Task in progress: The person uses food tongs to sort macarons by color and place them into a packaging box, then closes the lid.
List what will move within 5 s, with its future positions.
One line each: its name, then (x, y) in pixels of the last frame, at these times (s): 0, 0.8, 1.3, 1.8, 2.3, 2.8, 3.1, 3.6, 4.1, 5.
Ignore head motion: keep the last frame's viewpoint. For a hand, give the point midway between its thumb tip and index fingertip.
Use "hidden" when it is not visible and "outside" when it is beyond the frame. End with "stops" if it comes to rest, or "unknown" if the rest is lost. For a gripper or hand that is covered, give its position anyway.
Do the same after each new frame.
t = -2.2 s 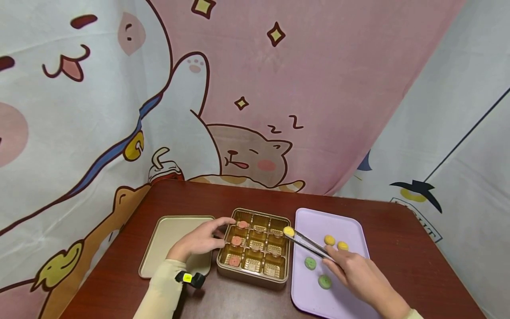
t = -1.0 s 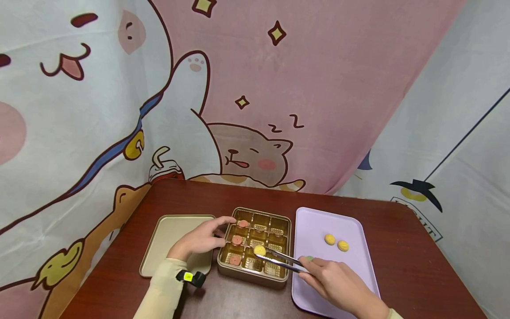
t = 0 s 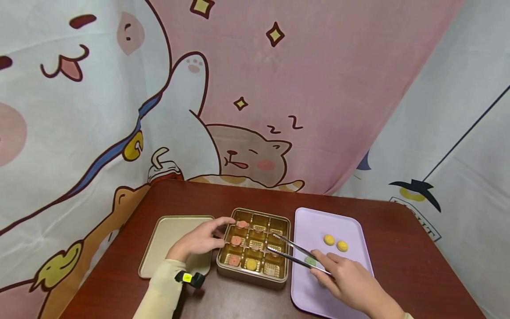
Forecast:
metal food tongs: (296, 253) (316, 245) (328, 244) (336, 246) (342, 249) (345, 251) (344, 254) (341, 256) stops
right hand: (317, 265) (335, 257) (346, 257) (356, 260) (361, 265) (364, 268) (362, 272) (360, 274) stops

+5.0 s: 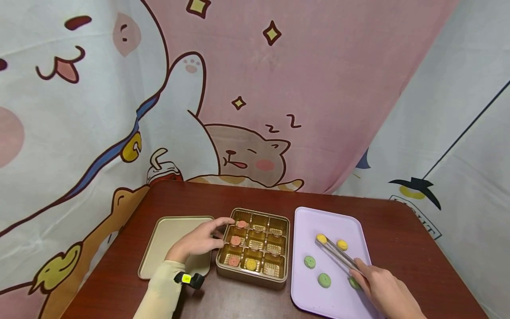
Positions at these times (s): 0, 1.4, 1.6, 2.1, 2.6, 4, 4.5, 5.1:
metal food tongs: (339, 255) (315, 239) (307, 238) (290, 244) (283, 246) (309, 240) (329, 243) (349, 246)
yellow macaron: (321, 238) (296, 223) (288, 223) (268, 230) (258, 237) (256, 245) stops
right hand: (358, 273) (334, 255) (328, 255) (309, 258) (300, 256) (328, 254) (349, 257) (371, 263)

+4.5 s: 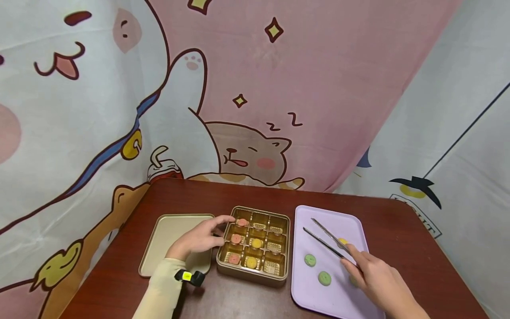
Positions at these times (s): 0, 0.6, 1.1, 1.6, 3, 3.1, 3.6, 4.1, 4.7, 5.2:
metal food tongs: (330, 242) (349, 245) (357, 249) (361, 257) (358, 260) (358, 260) (356, 256) (352, 247) (335, 242) (315, 237)
yellow macaron: (342, 242) (342, 242) (342, 242) (342, 242) (341, 241) (341, 241) (338, 237) (333, 228) (316, 223) (294, 221)
right hand: (350, 256) (372, 262) (381, 267) (382, 276) (377, 277) (376, 277) (376, 274) (373, 264) (352, 256) (332, 252)

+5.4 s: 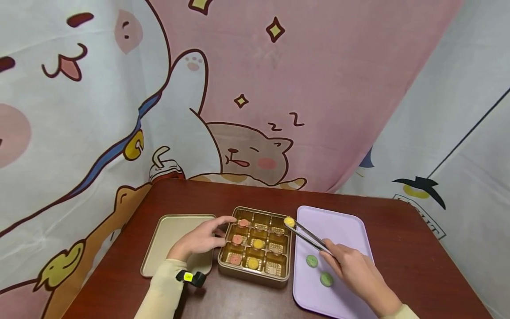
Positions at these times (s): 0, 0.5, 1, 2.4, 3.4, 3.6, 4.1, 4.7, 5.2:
metal food tongs: (309, 237) (294, 233) (285, 230) (304, 231) (327, 247) (328, 252) (332, 262) (334, 271) (334, 272)
yellow macaron: (289, 222) (274, 219) (266, 217) (260, 227) stops
right hand: (328, 252) (313, 246) (305, 244) (322, 245) (346, 262) (349, 267) (354, 278) (357, 287) (357, 289)

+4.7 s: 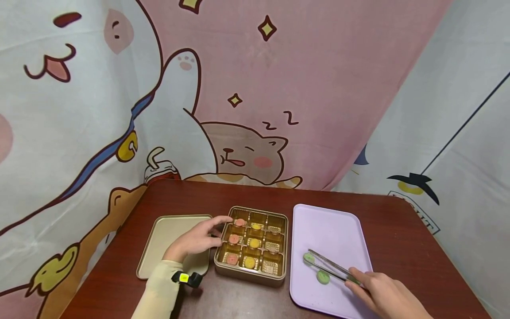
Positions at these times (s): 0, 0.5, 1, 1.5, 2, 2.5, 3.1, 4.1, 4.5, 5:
metal food tongs: (330, 269) (330, 269) (330, 268) (330, 268) (328, 261) (321, 254) (304, 262) (297, 265) (298, 265) (315, 263)
green macaron: (308, 258) (309, 258) (308, 256) (308, 256) (305, 247) (298, 239) (280, 249) (270, 263) (272, 270) (272, 270)
right hand: (353, 284) (353, 286) (352, 287) (351, 286) (350, 278) (347, 273) (327, 278) (319, 277) (321, 276) (337, 278)

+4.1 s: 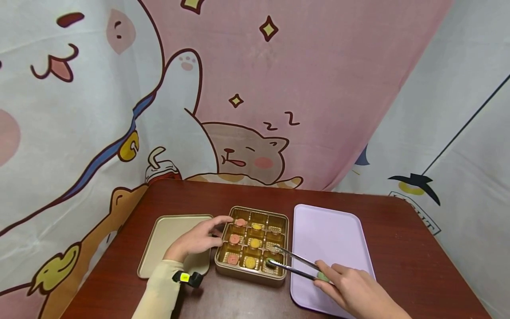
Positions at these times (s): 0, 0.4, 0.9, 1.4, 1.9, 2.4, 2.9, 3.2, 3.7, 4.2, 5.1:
metal food tongs: (298, 265) (299, 265) (315, 263) (331, 267) (344, 274) (348, 285) (347, 288) (347, 288) (346, 288) (346, 284) (334, 265)
green macaron: (323, 276) (323, 276) (323, 276) (323, 276) (323, 276) (323, 276) (324, 274) (324, 274) (325, 272) (325, 269) (311, 249)
right hand: (320, 277) (321, 276) (338, 278) (354, 284) (367, 293) (372, 302) (371, 304) (370, 304) (369, 303) (369, 300) (354, 281)

